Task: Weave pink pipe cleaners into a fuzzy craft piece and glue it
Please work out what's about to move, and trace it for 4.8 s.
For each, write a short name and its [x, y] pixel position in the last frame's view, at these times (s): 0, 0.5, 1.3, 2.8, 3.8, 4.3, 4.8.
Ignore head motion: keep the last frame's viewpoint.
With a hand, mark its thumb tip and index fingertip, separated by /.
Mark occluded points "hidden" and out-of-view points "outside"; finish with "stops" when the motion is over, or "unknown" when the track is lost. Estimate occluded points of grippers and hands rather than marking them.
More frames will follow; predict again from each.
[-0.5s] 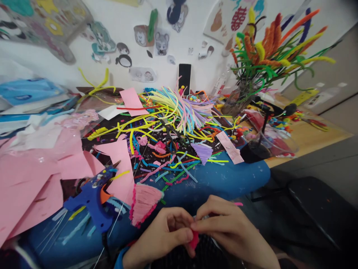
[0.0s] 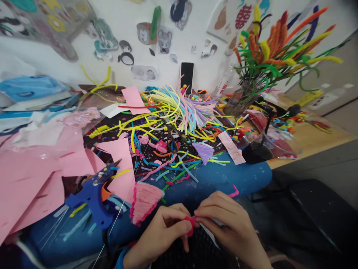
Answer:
small hot pink woven pipe cleaner piece: [191, 224] [185, 220] [178, 212] [179, 211] [183, 226] [189, 219] [188, 224]
left hand: [196, 226]/[197, 239] [191, 220]/[191, 226] [180, 212]/[183, 218] [183, 211]/[183, 223] [188, 230]/[180, 241] [186, 230]/[184, 227] [180, 236]/[189, 232]
right hand: [197, 217]/[195, 218] [195, 214]/[191, 215] [185, 218]/[182, 222] [190, 223]/[186, 223] [196, 234]/[188, 227] [199, 221]/[193, 220] [198, 226]/[193, 228]

